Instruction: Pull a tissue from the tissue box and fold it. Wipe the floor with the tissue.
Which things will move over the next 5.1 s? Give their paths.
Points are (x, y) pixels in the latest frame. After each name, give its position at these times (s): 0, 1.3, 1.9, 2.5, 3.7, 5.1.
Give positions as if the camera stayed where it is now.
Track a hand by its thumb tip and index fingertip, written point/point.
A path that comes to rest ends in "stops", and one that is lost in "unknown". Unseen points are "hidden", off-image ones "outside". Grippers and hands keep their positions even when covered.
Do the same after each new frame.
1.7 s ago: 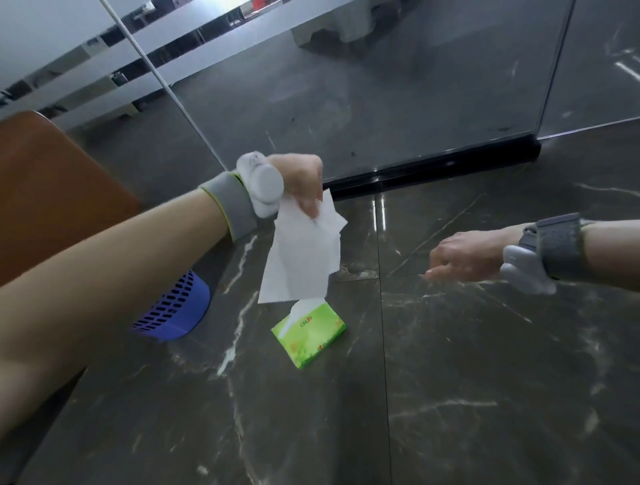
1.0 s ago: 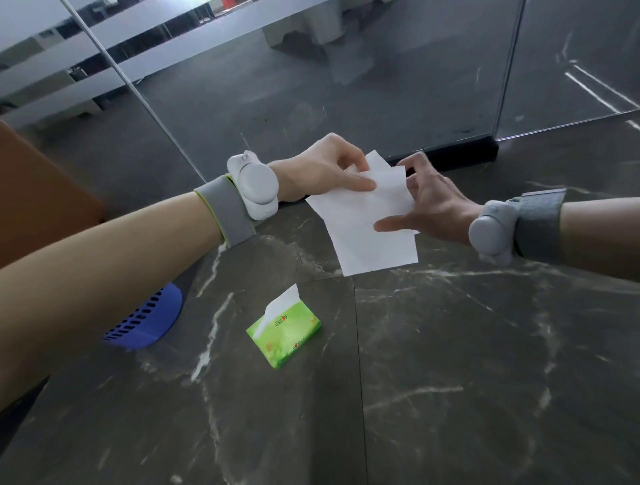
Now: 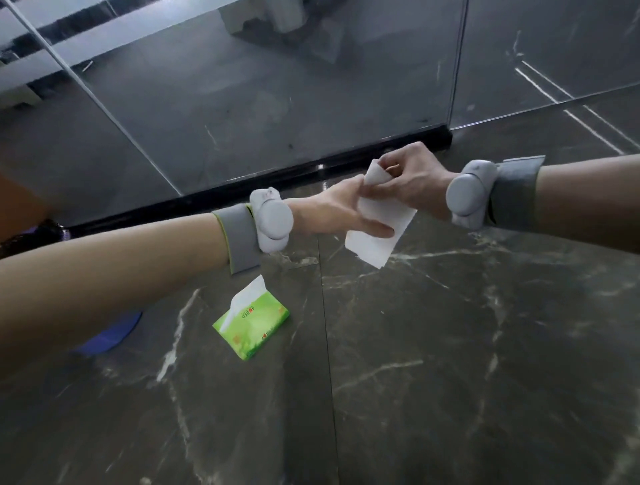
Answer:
white paper tissue: (381, 218) (632, 202) outside outside outside (573, 435)
left hand: (389, 231)/(388, 203) (615, 210)/(607, 208) outside outside (629, 421)/outside (523, 480)/(586, 441)
right hand: (359, 189)/(372, 191) outside outside outside outside outside

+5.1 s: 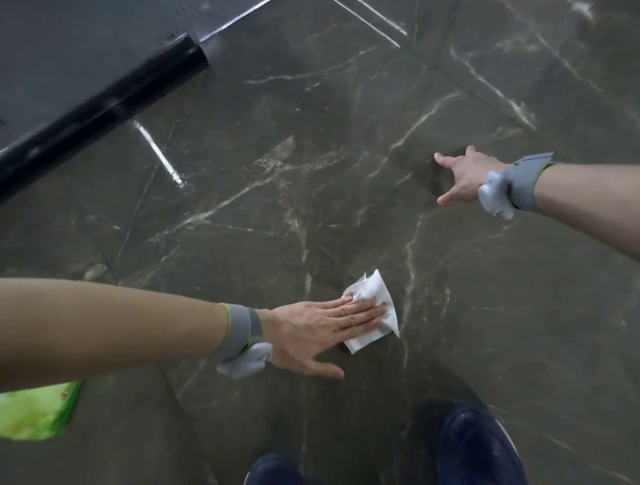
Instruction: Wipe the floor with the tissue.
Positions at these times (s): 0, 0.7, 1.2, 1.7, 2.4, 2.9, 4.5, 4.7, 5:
white paper tissue: (370, 311) (303, 280) (156, 257) (163, 252) (213, 159) (340, 184) (103, 188) (117, 173) (249, 137)
left hand: (347, 369)/(378, 311) (289, 327)/(306, 281) (200, 278)/(169, 247) (207, 266)/(170, 242) (246, 182)/(220, 158) (322, 202)/(345, 194) (133, 183)/(121, 184) (163, 184)/(155, 172) (258, 152)/(269, 137)
right hand: (435, 200)/(438, 149) (447, 192)/(427, 159) (391, 186)/(372, 147) (391, 182)/(376, 145) (362, 157)/(357, 138) (373, 151)/(360, 139) (334, 156)/(321, 145) (338, 158)/(324, 148) (333, 159)/(318, 149)

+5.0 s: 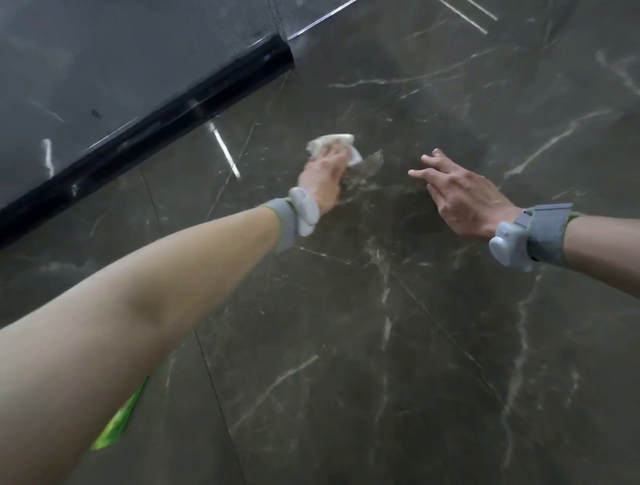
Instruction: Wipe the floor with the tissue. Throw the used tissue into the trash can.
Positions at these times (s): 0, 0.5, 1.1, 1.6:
white paper tissue: (334, 149) (368, 174) (274, 186) (21, 273)
left hand: (342, 167)/(356, 151) (371, 173)/(361, 164) (264, 145)/(271, 168) (50, 271)/(46, 260)
right hand: (432, 184)/(413, 170) (421, 191)/(416, 146) (257, 183)/(274, 182) outside/(1, 264)

